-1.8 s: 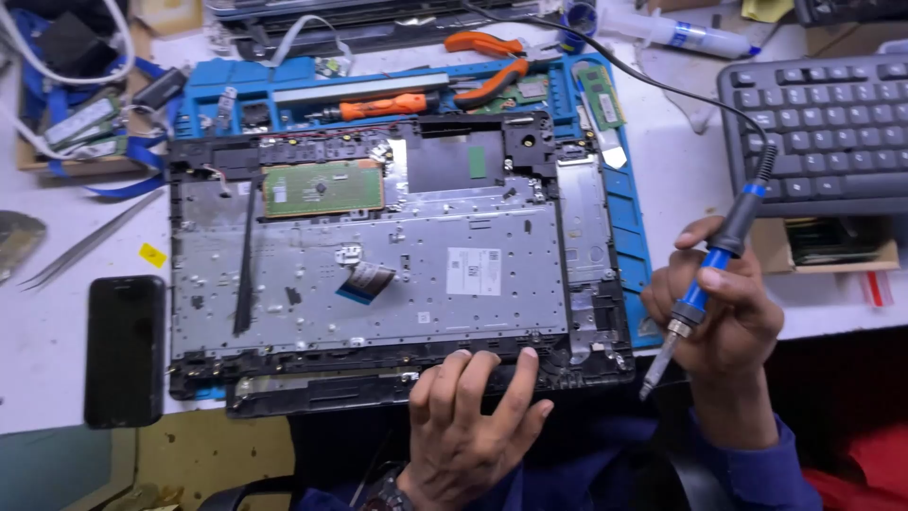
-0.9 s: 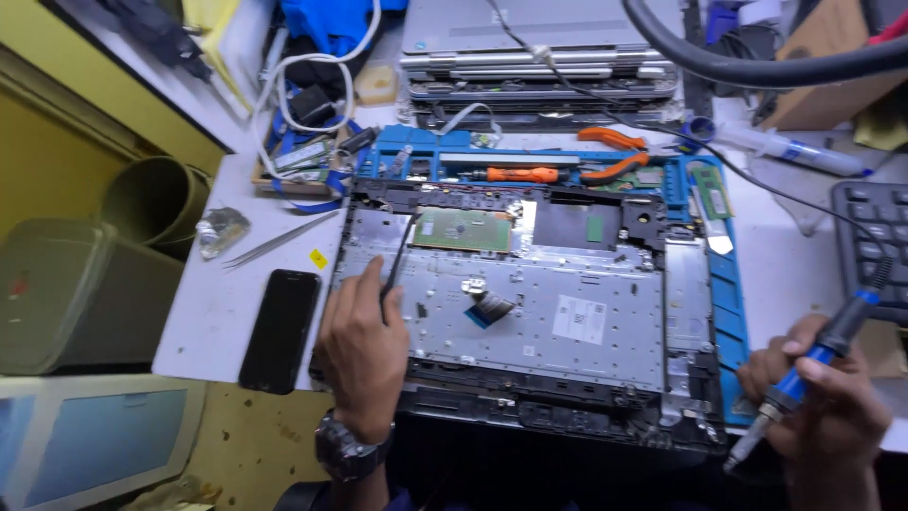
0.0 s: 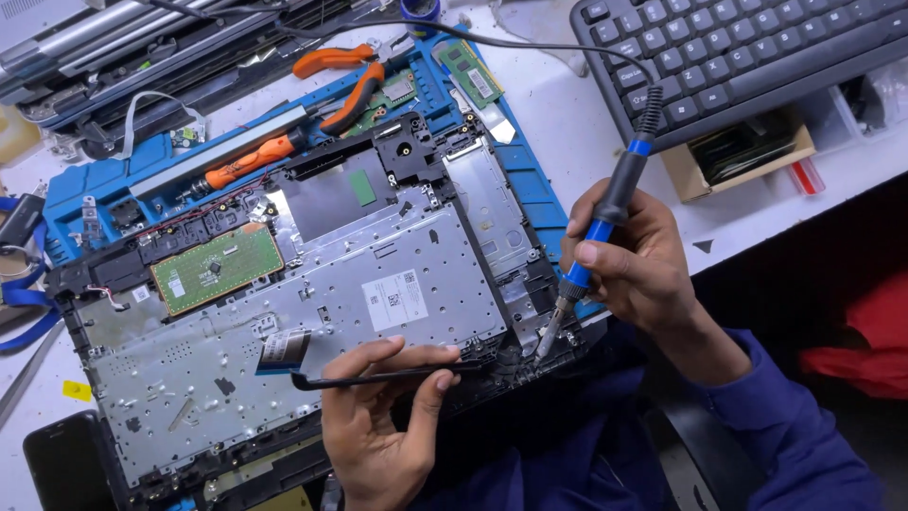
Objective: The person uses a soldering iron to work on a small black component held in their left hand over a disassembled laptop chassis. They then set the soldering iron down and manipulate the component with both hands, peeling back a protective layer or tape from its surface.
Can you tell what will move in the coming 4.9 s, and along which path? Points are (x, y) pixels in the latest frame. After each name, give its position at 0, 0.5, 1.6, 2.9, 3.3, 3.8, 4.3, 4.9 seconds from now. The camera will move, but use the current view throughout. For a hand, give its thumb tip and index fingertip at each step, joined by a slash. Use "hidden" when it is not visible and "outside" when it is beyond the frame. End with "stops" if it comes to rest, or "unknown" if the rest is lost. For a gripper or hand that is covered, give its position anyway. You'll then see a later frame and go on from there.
blue and black soldering iron: (599, 234) (595, 241) (592, 246) (598, 257) (595, 260) stops
left hand: (445, 375)/(398, 347) (434, 375)/(385, 366) (422, 365)/(409, 365) stops
right hand: (580, 250)/(578, 232) (577, 258)/(579, 238) (571, 264)/(573, 248) (580, 272)/(583, 254) (575, 275)/(580, 260) (575, 278)/(584, 262) stops

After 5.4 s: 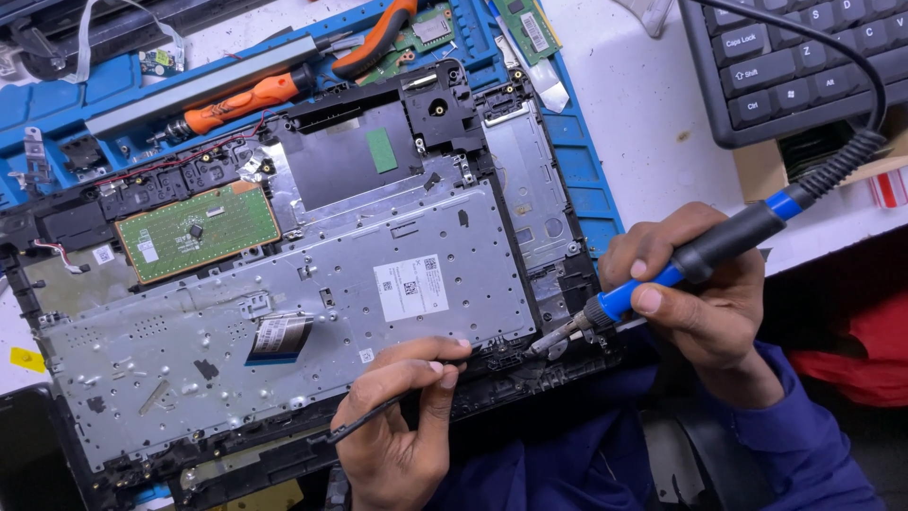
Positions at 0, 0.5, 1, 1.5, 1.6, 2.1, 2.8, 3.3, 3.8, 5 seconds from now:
blue and black soldering iron: (668, 275) (667, 276) (670, 270) (671, 267) (670, 268) (672, 266) (660, 269) (672, 263) (660, 265) (667, 247)
right hand: (642, 291)/(646, 272) (639, 293)/(644, 271) (641, 286)/(647, 268) (641, 282)/(652, 263) (639, 282)/(649, 266) (644, 282)/(653, 263) (630, 281)/(640, 264) (643, 275)/(652, 257) (628, 275)/(640, 259) (666, 256)/(644, 223)

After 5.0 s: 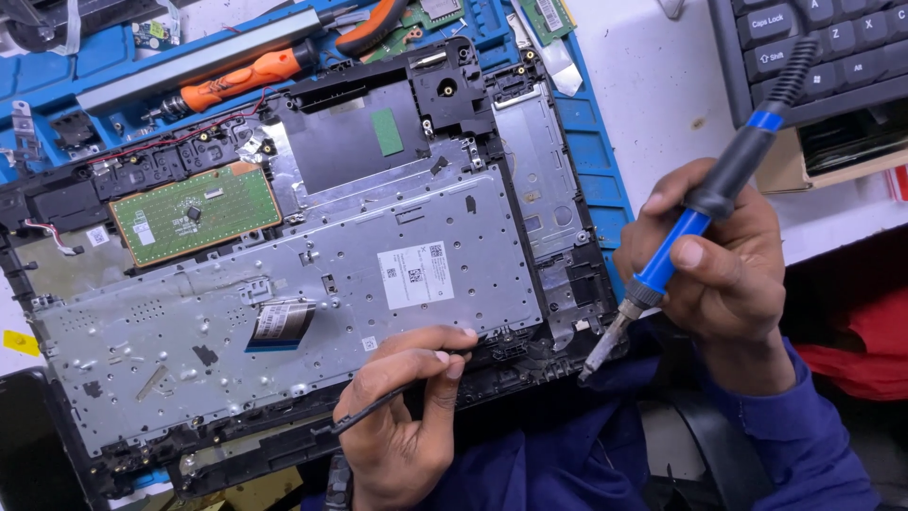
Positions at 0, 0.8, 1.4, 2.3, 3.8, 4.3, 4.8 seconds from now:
blue and black soldering iron: (682, 237) (664, 242) (675, 253) (680, 262) (674, 254) stops
right hand: (681, 246)/(659, 212) (672, 250)/(664, 221) (675, 259)/(676, 229) (677, 272)/(681, 239) (677, 261)/(676, 231) stops

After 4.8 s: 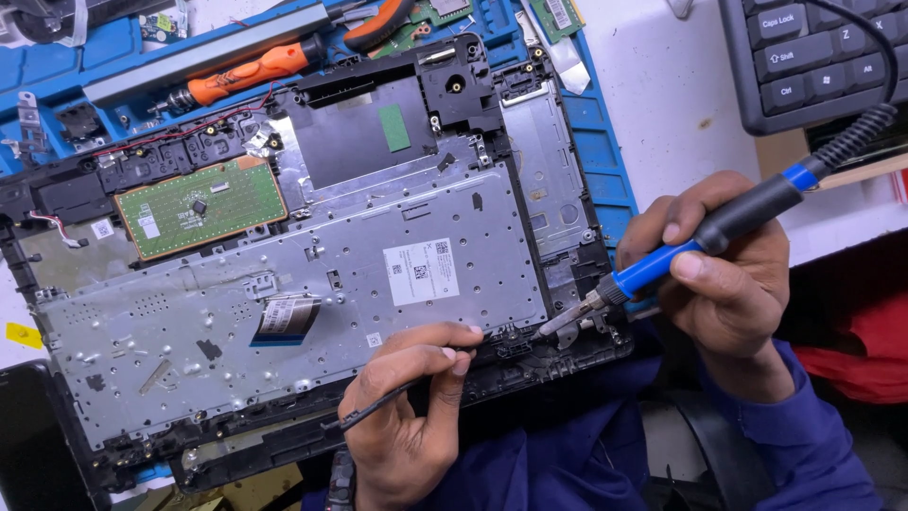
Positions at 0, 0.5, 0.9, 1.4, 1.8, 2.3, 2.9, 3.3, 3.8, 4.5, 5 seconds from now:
blue and black soldering iron: (681, 253) (680, 254) (687, 252) (692, 251) (689, 251) (682, 257) (690, 250) (686, 235) (670, 232) (665, 240) (665, 243)
right hand: (683, 262)/(682, 232) (684, 262)/(681, 232) (687, 260)/(690, 230) (692, 258)/(694, 231) (690, 258)/(690, 232) (684, 267)/(683, 236) (691, 256)/(694, 229) (690, 233)/(668, 193) (669, 226)/(674, 211) (667, 237)/(676, 217) (663, 243)/(675, 219)

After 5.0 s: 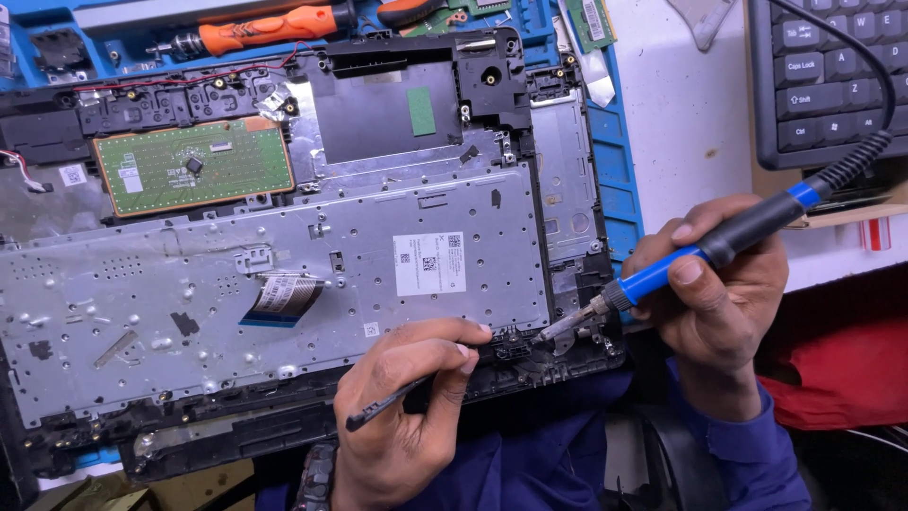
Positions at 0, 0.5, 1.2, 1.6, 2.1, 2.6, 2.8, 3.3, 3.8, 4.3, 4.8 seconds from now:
blue and black soldering iron: (680, 261) (690, 266) (704, 245) (698, 247) (684, 241) (684, 243) (681, 243) stops
thin black plastic strip: (417, 382) (416, 382) (415, 407) (445, 372) (444, 374) (457, 388) stops
left hand: (469, 353)/(457, 359) (469, 353)/(457, 359) (482, 377)/(466, 382) (502, 365)/(484, 355) (506, 360)/(487, 355) (519, 370)/(493, 369) (522, 375)/(496, 373) (518, 374)/(498, 376) stops
right hand: (680, 261)/(689, 240) (688, 269)/(702, 244) (717, 238)/(704, 216) (701, 238)/(687, 219) (684, 240)/(676, 215) (685, 244)/(679, 221) (681, 246)/(677, 220) stops

